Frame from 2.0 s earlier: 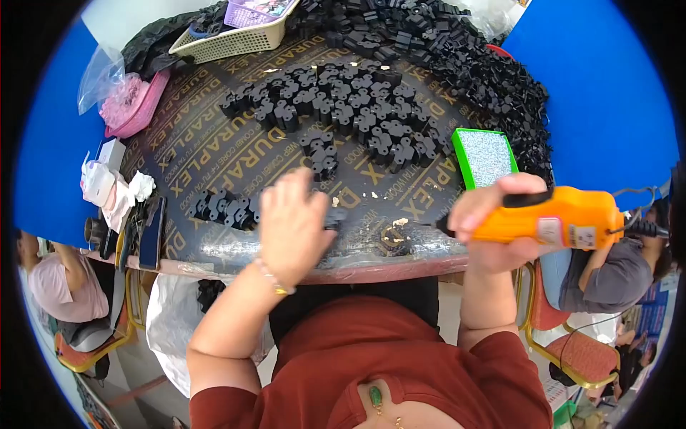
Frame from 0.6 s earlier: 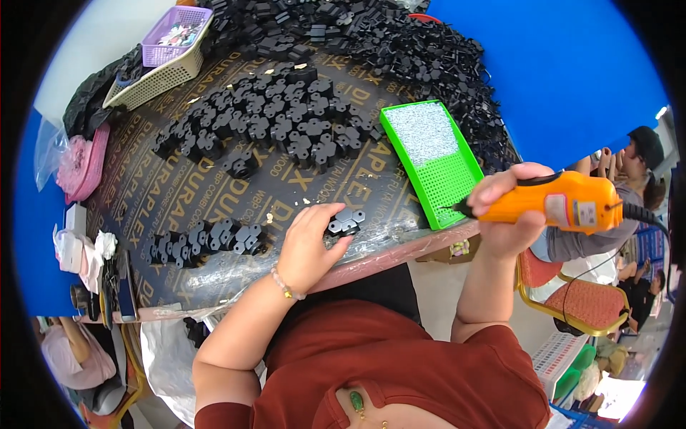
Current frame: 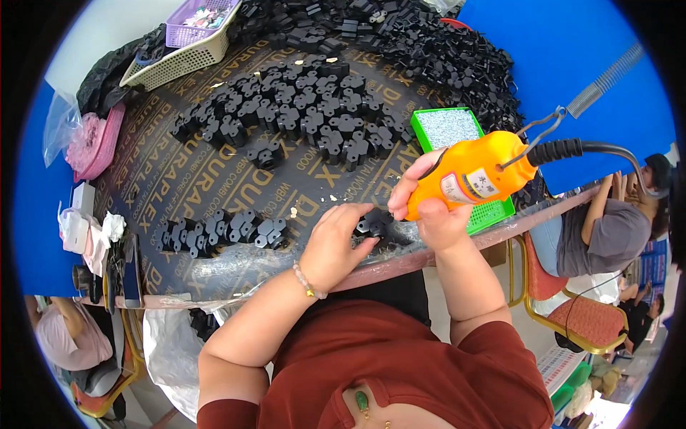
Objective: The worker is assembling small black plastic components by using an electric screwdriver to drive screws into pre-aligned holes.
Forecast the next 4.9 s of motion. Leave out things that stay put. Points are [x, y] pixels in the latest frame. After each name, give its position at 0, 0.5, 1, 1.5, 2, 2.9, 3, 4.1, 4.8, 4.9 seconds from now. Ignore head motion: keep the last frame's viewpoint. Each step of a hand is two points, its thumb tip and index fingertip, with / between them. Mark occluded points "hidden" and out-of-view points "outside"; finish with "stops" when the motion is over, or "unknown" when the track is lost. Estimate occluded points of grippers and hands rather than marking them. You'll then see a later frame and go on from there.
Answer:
orange electric screwdriver: [469, 175] [495, 186] [545, 201] [529, 217] [449, 189] [563, 232] [563, 226] [524, 202] [481, 178] [473, 181]
black plastic component: [372, 224] [373, 226] [373, 221] [372, 222] [363, 229] [303, 223] stops
black plastic component: [265, 153] [265, 153] [265, 153] [265, 153] [265, 153] [265, 153] [265, 153] [377, 220] stops
left hand: [372, 240]/[370, 208] [372, 243]/[370, 208] [372, 239]/[369, 205] [372, 240]/[367, 206] [373, 240]/[369, 212] [304, 212]/[288, 171] [290, 195]/[275, 154] [374, 238]/[374, 206] stops
right hand: [424, 208]/[410, 165] [465, 203]/[435, 157] [523, 196]/[523, 179] [510, 250]/[473, 177] [404, 234]/[378, 174] [559, 256]/[535, 177] [558, 245]/[536, 174] [500, 232]/[464, 169] [434, 210]/[418, 171] [421, 214]/[414, 171]

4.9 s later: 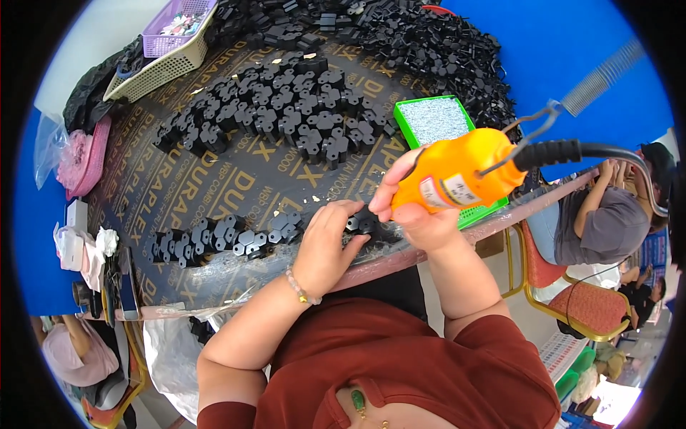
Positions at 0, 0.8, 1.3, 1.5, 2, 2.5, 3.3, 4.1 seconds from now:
orange electric screwdriver: [456, 177] [528, 190] [534, 225] [461, 203] [416, 181] [527, 225] [573, 220] [535, 191]
black plastic component: [360, 223] [363, 219] [366, 222] [359, 227] [361, 233] [296, 222] hidden hidden
black plastic component: hidden hidden hidden hidden hidden hidden [239, 167] [310, 194]
left hand: [362, 238]/[360, 206] [363, 235]/[360, 203] [365, 241]/[360, 208] [367, 241]/[363, 209] [371, 239]/[363, 211] [297, 232]/[283, 207] [245, 179]/[242, 143] [349, 247]/[353, 217]
right hand: [398, 216]/[393, 168] [505, 197]/[496, 166] [517, 272]/[474, 181] [415, 258]/[382, 177] [349, 230]/[359, 181] [533, 275]/[490, 168] [573, 240]/[556, 177] [518, 200]/[504, 164]

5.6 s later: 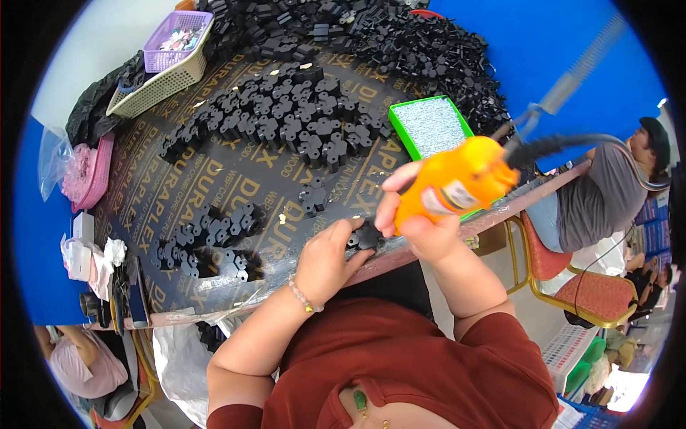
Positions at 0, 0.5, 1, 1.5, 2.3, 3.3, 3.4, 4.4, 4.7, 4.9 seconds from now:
orange electric screwdriver: [452, 187] [530, 179] [533, 180] [475, 223] [349, 216] [340, 352] stops
handful of black plastic components: [188, 247] [188, 247] [188, 247] [188, 247] [188, 247] [205, 237] [202, 236] [174, 343] [213, 360] [213, 360]
handful of black plastic components: [238, 238] [238, 238] [238, 238] [238, 238] [238, 238] [235, 242] [229, 235] [229, 237] stops
pair of black plastic components: hidden hidden hidden hidden hidden hidden [196, 211] [188, 225] stops
left hand: [367, 254]/[359, 226] [363, 253]/[355, 225] [365, 254]/[357, 224] [367, 253]/[360, 222] [370, 252]/[361, 227] [218, 265]/[193, 216] [214, 263]/[190, 219] [194, 369]/[160, 326] [199, 390]/[175, 354] [186, 358]/[167, 329]
right hand: [417, 226]/[397, 179] [498, 185]/[490, 160] [501, 187]/[493, 160] [442, 278]/[396, 204] [354, 235]/[354, 192] [256, 276]/[224, 214] [239, 271]/[213, 210] [233, 263]/[206, 214] [227, 266]/[199, 219] [227, 266]/[207, 226]

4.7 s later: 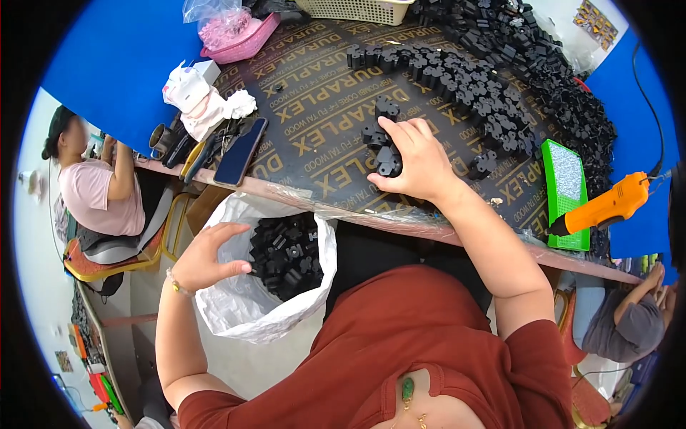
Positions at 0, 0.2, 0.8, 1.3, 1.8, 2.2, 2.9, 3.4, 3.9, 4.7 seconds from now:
orange electric screwdriver: [603, 205] [603, 205] [603, 205] [603, 205] [609, 188] [618, 206] [630, 196] [634, 218] [625, 223] [634, 242]
handful of black plastic components: [386, 154] [390, 156] [274, 234] [303, 238] [303, 238] hidden hidden hidden hidden hidden
pair of black plastic components: [382, 116] [382, 116] [382, 116] [367, 127] [326, 124] hidden hidden hidden hidden hidden
black plastic component: hidden hidden hidden hidden hidden hidden [364, 73] [365, 79] [416, 133] [449, 154]
small cluster of black plastic components: hidden hidden [371, 57] [371, 57] [371, 57] [381, 52] hidden hidden [395, 129] [425, 123]
left hand: [252, 276]/[247, 228] [269, 235]/[265, 197] [341, 75]/[341, 48] [359, 151]/[368, 134] [324, 147]/[323, 113] [403, 52]/[400, 39] [361, 78]/[366, 58] [359, 85]/[368, 65] [413, 146]/[425, 120] [449, 169]/[449, 133]
right hand: [377, 175]/[385, 121] [378, 175]/[386, 131] [275, 262]/[272, 208] [493, 223]/[507, 203] [610, 213]/[594, 174] [599, 251]/[596, 188] [616, 201]/[620, 183] [621, 237]/[605, 209] [613, 242]/[601, 215] [631, 276]/[623, 229]

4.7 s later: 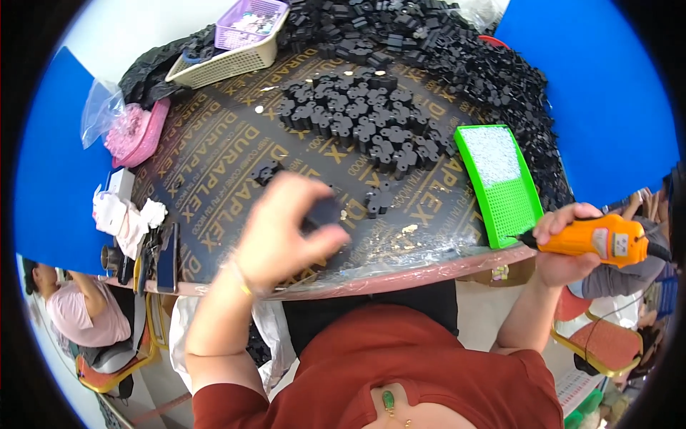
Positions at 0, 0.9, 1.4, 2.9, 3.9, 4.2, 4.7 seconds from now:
orange electric screwdriver: [590, 239] [553, 213] [537, 211] [576, 187] [571, 200] [582, 208] [576, 227]
black plastic component: [322, 212] [401, 247] [402, 238] [394, 223] [399, 233] stops
left hand: [328, 228]/[314, 189] [406, 260]/[412, 242] [401, 248]/[409, 220] [398, 239]/[393, 207] [401, 249]/[399, 219] [401, 248]/[400, 218] [405, 250]/[407, 216]
right hand: [598, 266]/[576, 202] [572, 246]/[519, 179] [551, 243]/[488, 180] [575, 198]/[552, 169] [571, 211]/[537, 171] [580, 214]/[564, 186] [589, 261]/[547, 189]

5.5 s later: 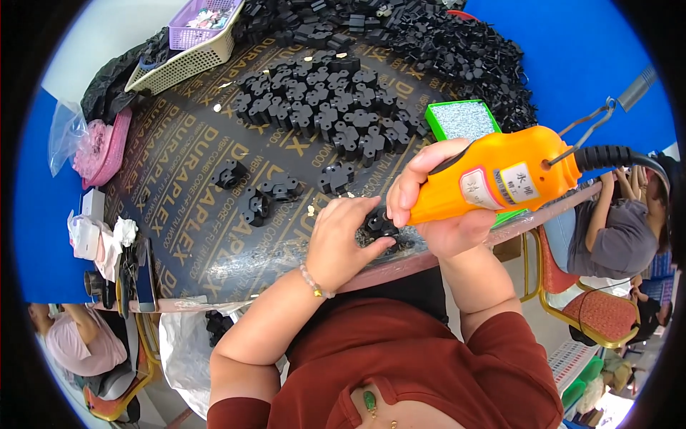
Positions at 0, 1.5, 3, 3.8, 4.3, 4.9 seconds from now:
orange electric screwdriver: [488, 179] [582, 212] [573, 199] [440, 130] [565, 148] [592, 199]
black plastic component: [337, 178] [337, 178] [366, 208] [368, 207] [375, 205] [375, 206]
black plastic component: [378, 223] [388, 239] stops
left hand: [386, 243]/[377, 203] [379, 259]/[392, 226] [364, 226]/[366, 190] [365, 226]/[370, 191] [365, 227]/[373, 190] [363, 225]/[365, 192]
right hand: [498, 219]/[411, 159] [589, 236]/[563, 181] [588, 236]/[545, 155] [428, 167]/[388, 141] [560, 161]/[534, 131] [601, 232]/[569, 159]

